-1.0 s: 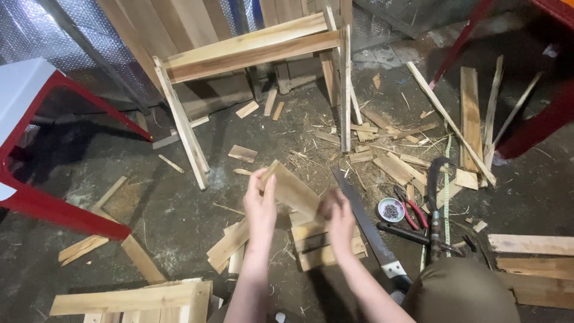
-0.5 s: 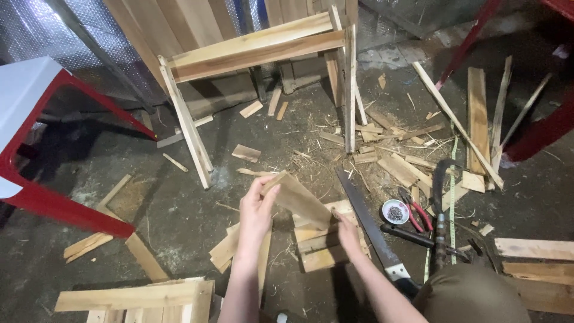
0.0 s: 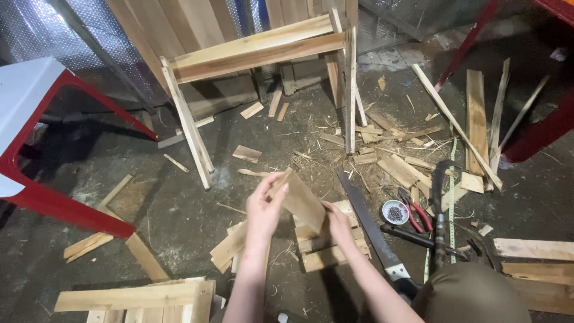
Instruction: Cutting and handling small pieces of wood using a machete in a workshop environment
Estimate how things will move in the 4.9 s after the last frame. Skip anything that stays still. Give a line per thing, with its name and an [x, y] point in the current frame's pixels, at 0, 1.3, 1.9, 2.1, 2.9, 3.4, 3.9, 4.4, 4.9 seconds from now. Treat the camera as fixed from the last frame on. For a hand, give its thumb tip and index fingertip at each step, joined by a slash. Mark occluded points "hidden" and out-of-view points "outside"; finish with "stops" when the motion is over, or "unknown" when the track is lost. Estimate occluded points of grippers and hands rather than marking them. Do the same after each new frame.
short flat wooden plank: [301, 200] [294, 195] [297, 207] [299, 206] [298, 203] [291, 198] [296, 201] [293, 203] [286, 199]
small gray sandpaper piece: hidden [294, 210] [317, 209] [320, 210] [289, 228] [304, 202] [307, 211] [298, 208] [295, 204]
left hand: [288, 186]/[283, 172] [285, 187]/[293, 174] [281, 189]/[289, 176] [285, 190]/[291, 176] [277, 182]/[286, 172] [270, 181]/[281, 170] [268, 179]/[278, 171] [246, 181]/[247, 178] [243, 171]/[239, 184]
right hand: [328, 215]/[320, 203] [298, 216]/[296, 196] [315, 217]/[310, 205] [317, 217]/[315, 207] [294, 228]/[291, 208] [307, 215]/[303, 198] [306, 218]/[300, 199] [299, 222]/[294, 208] [298, 212]/[290, 198]

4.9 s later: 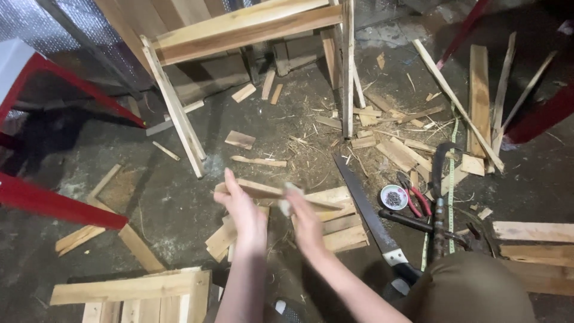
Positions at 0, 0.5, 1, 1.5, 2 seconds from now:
short flat wooden plank: [278, 194] [297, 191] [299, 194] [303, 203] [304, 203]
small gray sandpaper piece: [288, 197] [340, 199] [338, 193] [307, 185] hidden
left hand: [229, 165]/[227, 178] [259, 167]/[260, 168] [278, 180]/[277, 175] [284, 182]/[285, 179] [279, 179]/[279, 172]
right hand: [292, 205]/[282, 191] [345, 209]/[341, 199] [333, 195]/[340, 189] [299, 196]/[303, 186] [335, 201]/[322, 201]

